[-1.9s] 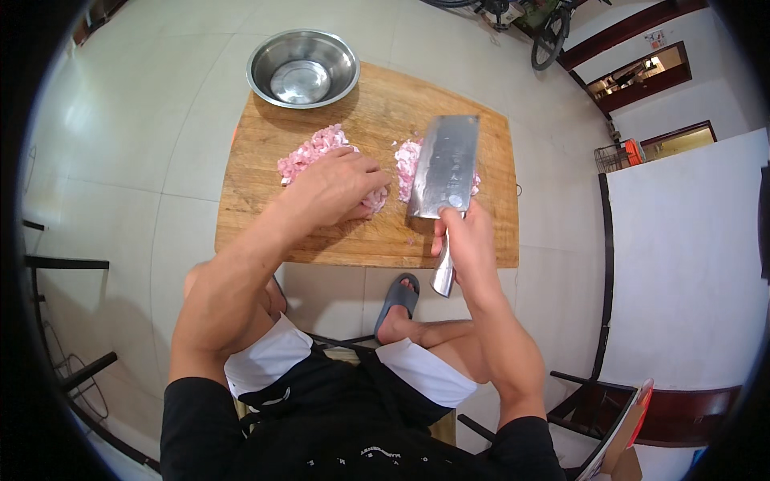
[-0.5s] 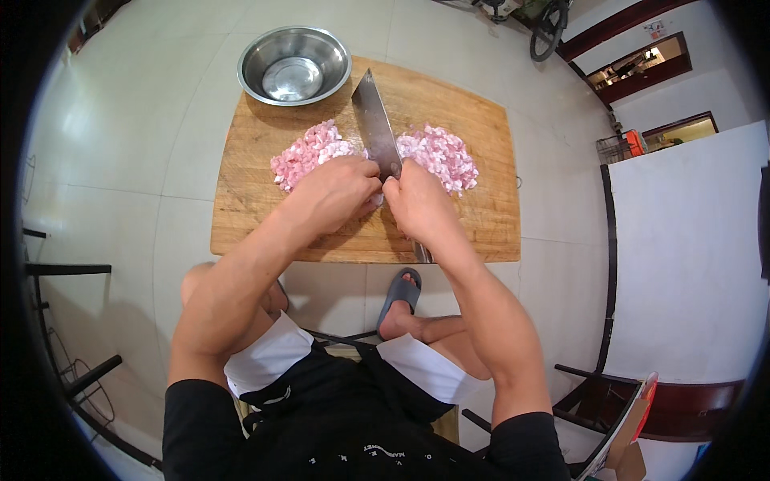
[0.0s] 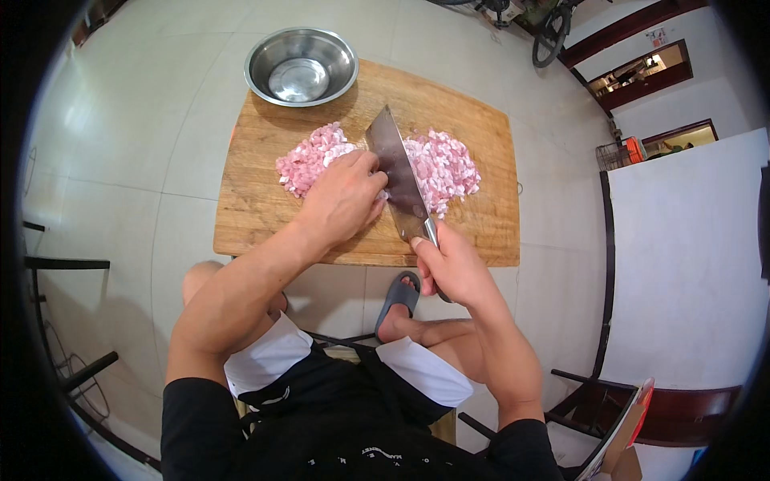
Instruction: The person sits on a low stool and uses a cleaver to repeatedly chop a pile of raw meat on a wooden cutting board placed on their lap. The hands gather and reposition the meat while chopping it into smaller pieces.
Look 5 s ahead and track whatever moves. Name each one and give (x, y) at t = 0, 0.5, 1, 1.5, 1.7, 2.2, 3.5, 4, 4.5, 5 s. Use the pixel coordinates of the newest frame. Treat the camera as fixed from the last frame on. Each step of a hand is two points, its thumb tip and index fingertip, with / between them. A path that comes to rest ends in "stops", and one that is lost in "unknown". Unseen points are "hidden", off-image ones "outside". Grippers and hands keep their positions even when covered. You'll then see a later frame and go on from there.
steel cleaver: (403, 186) (417, 149) (417, 170) (397, 165) (396, 148) (403, 183) (413, 183) (394, 174) (417, 153) (416, 182)
left hand: (381, 200)/(375, 189) (374, 204)/(374, 191) (378, 204)/(378, 195) (378, 205)/(379, 198) (375, 206)/(378, 200) (379, 202)/(377, 193) (378, 202)/(378, 191) (377, 204)/(375, 199) (375, 216)/(379, 204) (375, 201)/(378, 190)
right hand: (417, 240)/(418, 244) (419, 185)/(417, 194) (424, 226)/(423, 236) (405, 223)/(411, 234) (401, 195)/(405, 210) (412, 236)/(417, 253) (426, 237)/(432, 249) (406, 234)/(419, 244) (432, 186)/(429, 206) (430, 233)/(436, 248)

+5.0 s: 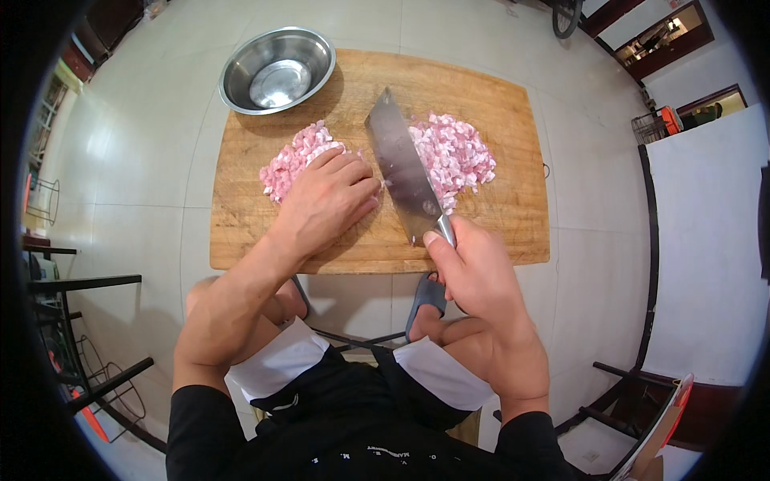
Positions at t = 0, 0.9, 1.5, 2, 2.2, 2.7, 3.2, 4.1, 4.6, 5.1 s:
steel cleaver: (409, 178) (407, 143) (435, 159) (443, 156) (438, 160) (410, 177) (402, 185) (416, 168) (411, 181) (394, 137)
handful of raw pork pieces: (367, 189) (363, 189) (359, 187) (352, 196) (354, 198) (369, 203) (370, 196) (370, 184) (377, 181) (378, 181)
left hand: (372, 202)/(372, 190) (368, 212)/(371, 202) (373, 182)/(377, 156) (380, 146)/(391, 136) (377, 157)/(377, 151) (376, 208)/(372, 198) (380, 204)/(379, 198) (377, 185)/(375, 159) (383, 178)/(378, 174) (377, 184)/(372, 181)
right hand: (428, 235)/(440, 250) (421, 183)/(423, 203) (453, 206)/(463, 234) (459, 211)/(466, 237) (454, 215)/(464, 235) (430, 238)/(443, 248) (423, 247)/(439, 262) (435, 223)/(446, 242) (432, 238)/(446, 255) (404, 189)/(418, 207)

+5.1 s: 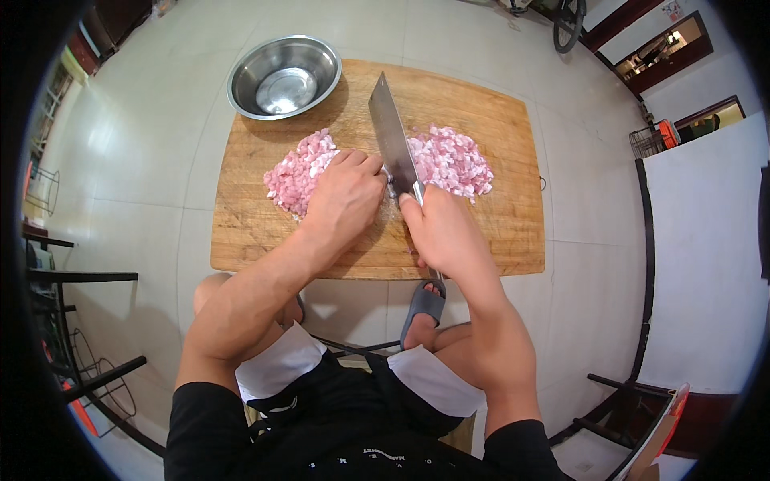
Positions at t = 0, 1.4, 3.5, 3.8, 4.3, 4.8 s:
steel cleaver: (396, 147) (403, 188) (395, 184) (393, 149) (430, 158) (401, 191)
handful of raw pork pieces: (379, 189) (370, 201) stops
left hand: (378, 192)/(373, 189) (370, 209)/(369, 191) (378, 206)/(377, 198) stops
right hand: (404, 198)/(417, 216) (424, 251)/(439, 271) (409, 247)/(424, 263) (402, 200)/(412, 216) (444, 200)/(448, 227) (415, 251)/(429, 269)

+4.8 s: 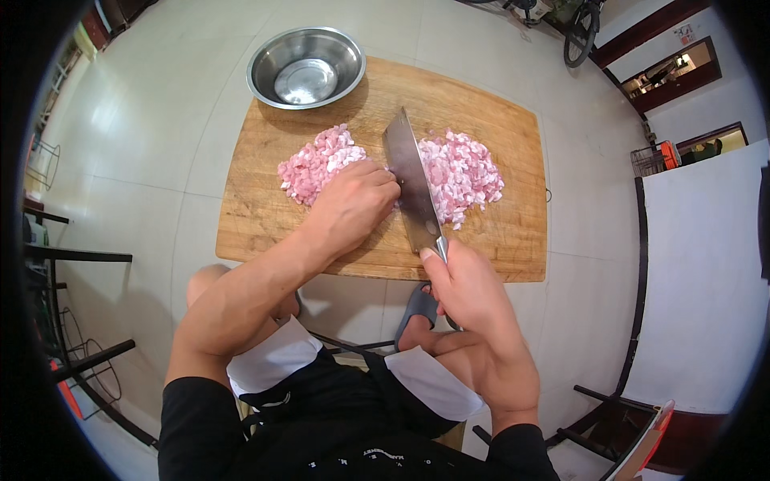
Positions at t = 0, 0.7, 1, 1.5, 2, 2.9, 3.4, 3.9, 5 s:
steel cleaver: (415, 192) (444, 156) (434, 186) (411, 180) (437, 158) (433, 190) (418, 171) (419, 180) (438, 161)
left hand: (388, 207)/(388, 199) (386, 207)/(385, 198) (389, 201)/(388, 192) (388, 206)/(383, 202) (385, 204)/(385, 197) (389, 195)/(395, 181) (387, 197)/(392, 184) (385, 181)/(380, 167) (385, 201)/(386, 186)
right hand: (425, 252)/(437, 272) (459, 189)/(459, 214) (450, 239)/(457, 257) (421, 245)/(434, 263) (452, 194)/(450, 217) (448, 248)/(459, 266) (434, 227)/(447, 246) (435, 234)/(453, 255) (433, 197)/(424, 219)

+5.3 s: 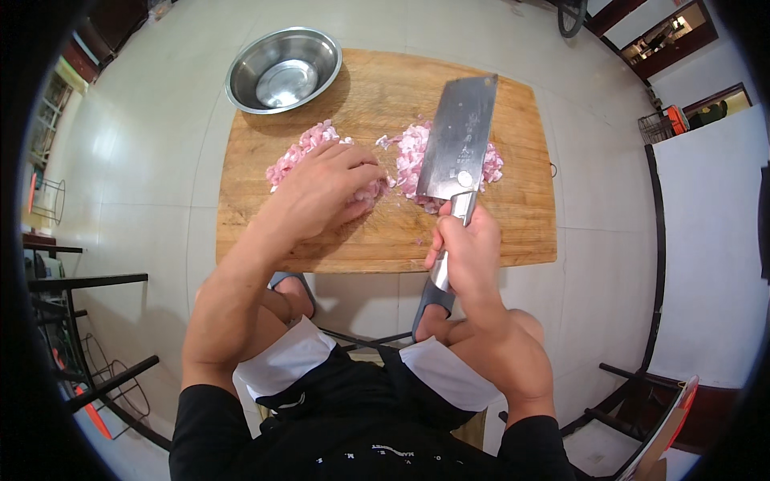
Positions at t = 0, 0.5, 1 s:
steel cleaver: (458, 153) (412, 164) (402, 183)
right hand: (442, 213)/(437, 215) (433, 242)/(435, 243) (428, 257)/(444, 267)

